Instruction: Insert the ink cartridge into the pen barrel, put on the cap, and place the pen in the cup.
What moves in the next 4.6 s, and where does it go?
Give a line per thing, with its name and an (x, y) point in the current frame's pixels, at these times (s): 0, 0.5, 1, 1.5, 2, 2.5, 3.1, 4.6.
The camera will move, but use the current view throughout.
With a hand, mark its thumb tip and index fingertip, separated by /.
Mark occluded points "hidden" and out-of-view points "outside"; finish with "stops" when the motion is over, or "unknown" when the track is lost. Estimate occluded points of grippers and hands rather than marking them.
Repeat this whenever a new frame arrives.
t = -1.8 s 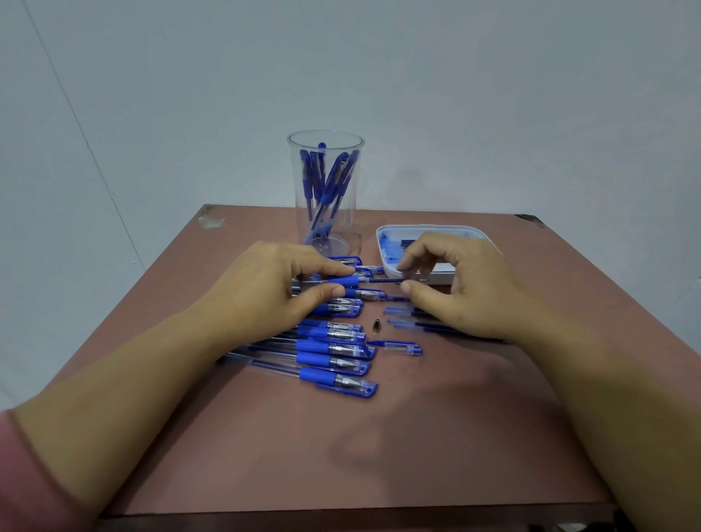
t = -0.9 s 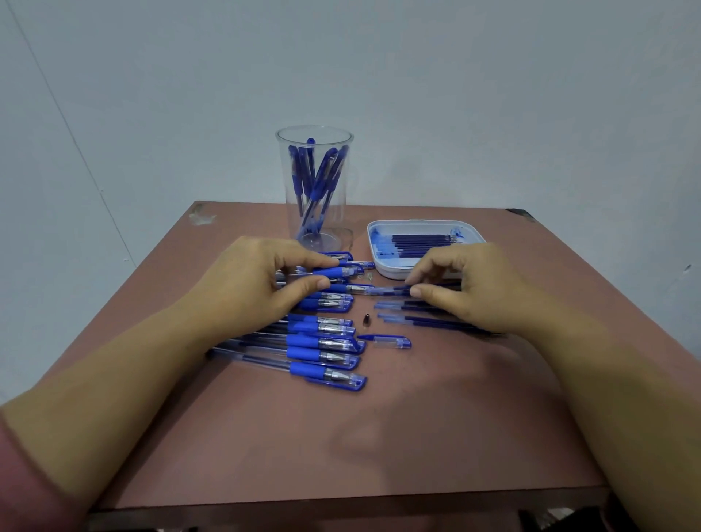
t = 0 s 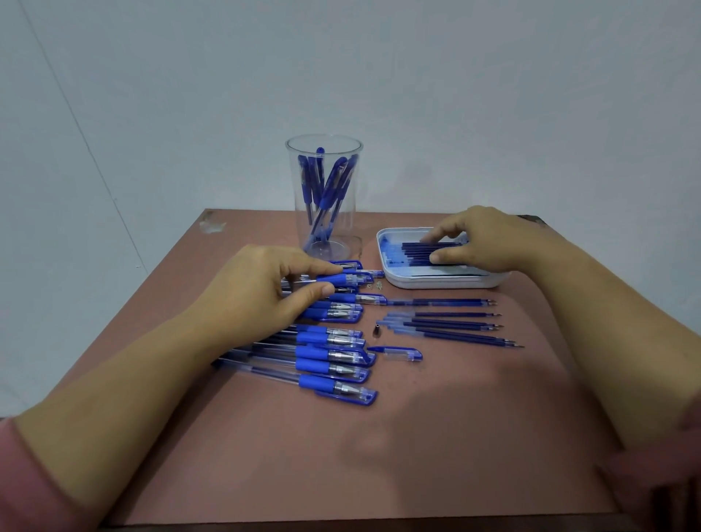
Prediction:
clear pen barrel with blue grip: (314, 282) (314, 280) (313, 279) (316, 282) (316, 281) (326, 297) (319, 283) (318, 279)
blue ink cartridge: (433, 253) (427, 258) (427, 249) (417, 284) (406, 290) (406, 302) (389, 281) (366, 277)
small metal pen tip: (377, 331) (377, 331) (377, 331) (377, 331) (377, 331) (377, 331) (377, 331) (386, 278)
left hand: (331, 285)/(345, 264) (330, 285)/(342, 265) (329, 284)/(341, 264) (336, 286)/(351, 266) (337, 285)/(350, 267) (351, 302)/(358, 282) (340, 287)/(350, 270) (340, 285)/(353, 264)
right hand: (430, 255)/(420, 241) (428, 263)/(426, 258) (424, 248)/(413, 246) (416, 287)/(404, 281) (401, 296)/(392, 288) (386, 302)/(367, 290) (407, 290)/(406, 277) (387, 286)/(386, 278)

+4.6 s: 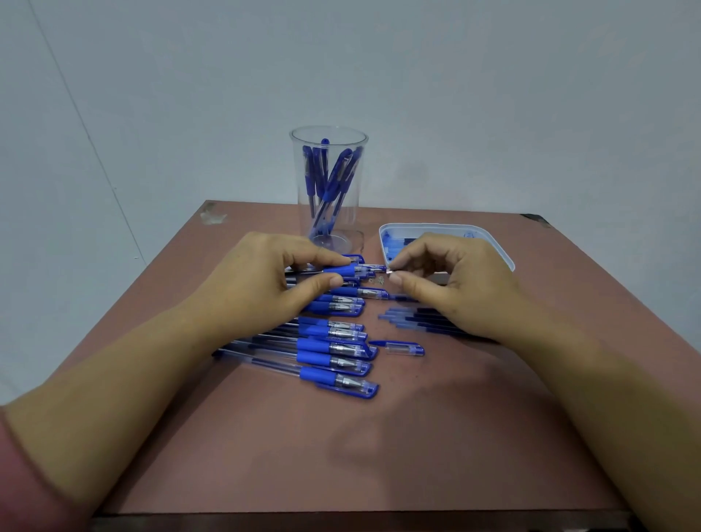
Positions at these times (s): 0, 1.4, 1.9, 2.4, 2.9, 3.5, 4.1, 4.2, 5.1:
clear pen barrel with blue grip: (321, 271) (326, 278) (326, 278) (326, 283) (319, 269) (322, 271) (324, 273) (323, 271) (339, 274)
small metal pen tip: (390, 271) (373, 274) (374, 276) (373, 284) (364, 267) (368, 269) hidden hidden hidden
clear pen cap with blue clip: (400, 347) (400, 347) (400, 347) (400, 347) (398, 345) (397, 269) (386, 267) stops
right hand: (390, 280)/(390, 271) (376, 278)/(365, 274) (374, 286)/(371, 276) (372, 290)/(371, 285) (394, 359)/(392, 341) (394, 270)/(384, 275) (386, 267)/(382, 265) (382, 267)/(384, 257) (372, 266)/(373, 260)

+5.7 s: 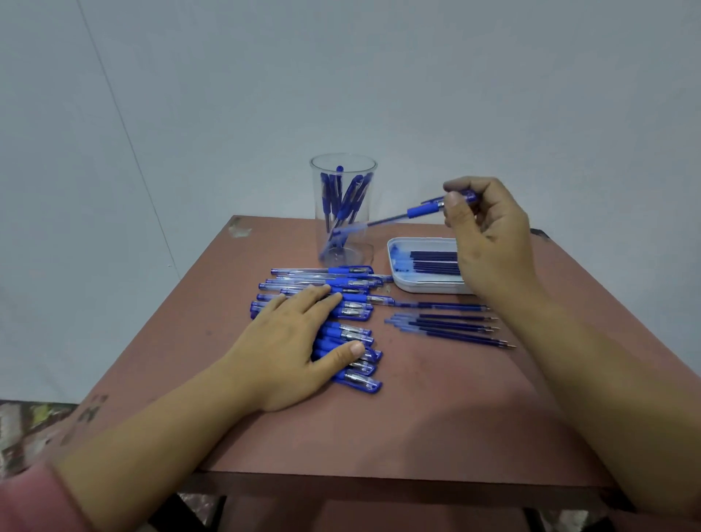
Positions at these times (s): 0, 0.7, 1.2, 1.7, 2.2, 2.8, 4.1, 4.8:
clear pen barrel with blue grip: (403, 216) (347, 204) (341, 216) hidden hidden hidden hidden hidden
clear pen cap with blue clip: (455, 201) (361, 168) hidden hidden hidden hidden hidden hidden
clear pen barrel with blue grip: (345, 297) (345, 297) (345, 297) (342, 289) (364, 275) (349, 279) (338, 284) (343, 286)
clear pen cap with blue clip: (380, 301) (380, 301) (380, 301) (379, 290) (402, 271) (391, 279) (404, 320) (404, 344)
left hand: (358, 344)/(344, 286) (357, 341)/(345, 284) (356, 341)/(345, 284) (351, 320)/(346, 281) (374, 287)/(383, 269) (364, 287)/(379, 276) (358, 296)/(376, 276) (361, 294)/(375, 273)
right hand: (452, 192)/(445, 185) (372, 154)/(368, 158) (390, 272)/(384, 261) (375, 293)/(372, 281) (399, 279)/(398, 264) (388, 286)/(383, 274) (405, 320)/(405, 315) (381, 280)/(383, 291)

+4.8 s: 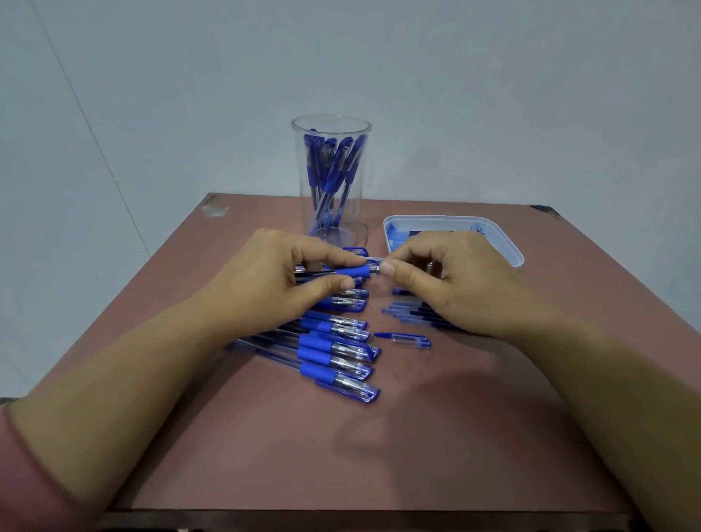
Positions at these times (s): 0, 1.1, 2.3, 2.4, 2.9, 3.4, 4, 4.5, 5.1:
clear pen barrel with blue grip: (331, 272) (330, 269) (305, 252) (309, 255) (323, 266) (328, 272) (330, 273) (315, 259) (317, 261)
small metal pen tip: (377, 268) (374, 267) (391, 292) (385, 308) (369, 321) stops
blue ink cartridge: hidden hidden hidden hidden (377, 262) (406, 270) (413, 273) (440, 284) (426, 282)
left hand: (354, 281)/(371, 255) (358, 280)/(372, 252) (327, 260)/(339, 238) (331, 264)/(344, 241) (346, 274)/(360, 249) (348, 281)/(358, 261) (352, 283)/(363, 263) (334, 269)/(345, 248) (339, 270)/(349, 248)
right hand: (379, 264)/(381, 277) (374, 273)/(374, 273) (393, 288)/(376, 286) (384, 308)/(368, 307) (373, 268)/(370, 247) (388, 279)/(378, 258) (397, 279)/(388, 269) (416, 290)/(413, 287) (436, 255)/(429, 247)

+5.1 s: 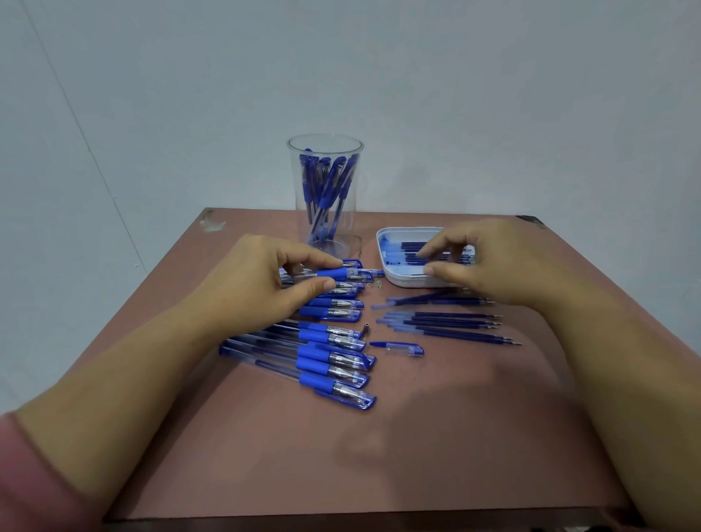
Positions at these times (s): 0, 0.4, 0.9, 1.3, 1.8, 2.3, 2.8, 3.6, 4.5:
blue ink cartridge: hidden (426, 262) (424, 265) (425, 262) (415, 262) (401, 269) (395, 283) (376, 280) (362, 274)
left hand: (334, 282)/(344, 261) (333, 282)/(345, 261) (335, 283)/(346, 261) (334, 281)/(346, 260) (334, 281)/(346, 260) (333, 277)/(344, 257) (343, 293)/(353, 273) (340, 290)/(352, 268) (335, 284)/(348, 261)
right hand: (426, 266)/(420, 258) (426, 268)/(419, 258) (427, 270)/(422, 266) (427, 261)/(424, 259) (406, 273)/(400, 260) (394, 279)/(386, 267) (383, 289)/(372, 280) (380, 290)/(372, 278) (355, 331)/(351, 315)

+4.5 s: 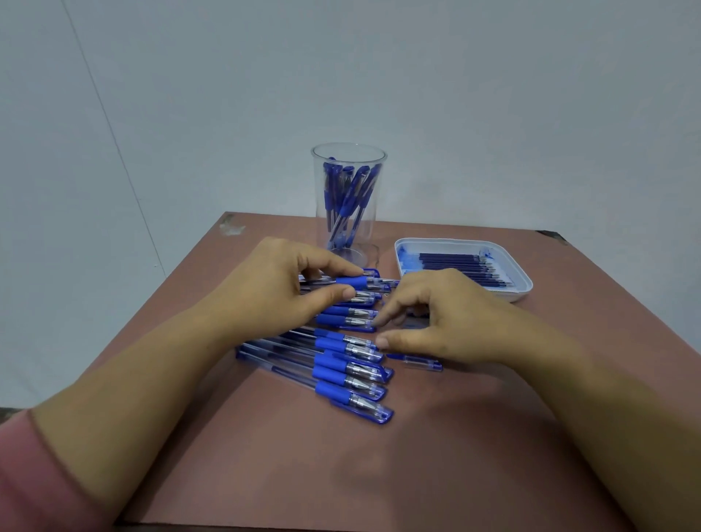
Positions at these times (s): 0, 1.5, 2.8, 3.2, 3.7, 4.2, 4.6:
clear pen barrel with blue grip: (333, 282) (342, 287) (342, 290) (335, 283) (336, 284) (345, 294) (348, 298)
clear pen cap with blue clip: (417, 361) (417, 361) (417, 361) (411, 359) (426, 289) (399, 294) (395, 296)
small metal pen tip: (381, 335) (388, 288) (385, 291) (381, 285) (383, 284) hidden hidden
left hand: (355, 294)/(370, 270) (365, 297)/(377, 273) (364, 299)/(378, 275) (361, 295)/(375, 271) (358, 296)/(374, 273) (367, 306)/(377, 284) (367, 307)/(373, 288)
right hand: (373, 342)/(369, 325) (384, 302)/(379, 274) (385, 293)/(384, 290) (410, 366)/(405, 337) (420, 303)/(423, 292) (393, 303)/(388, 288) (386, 303)/(382, 290)

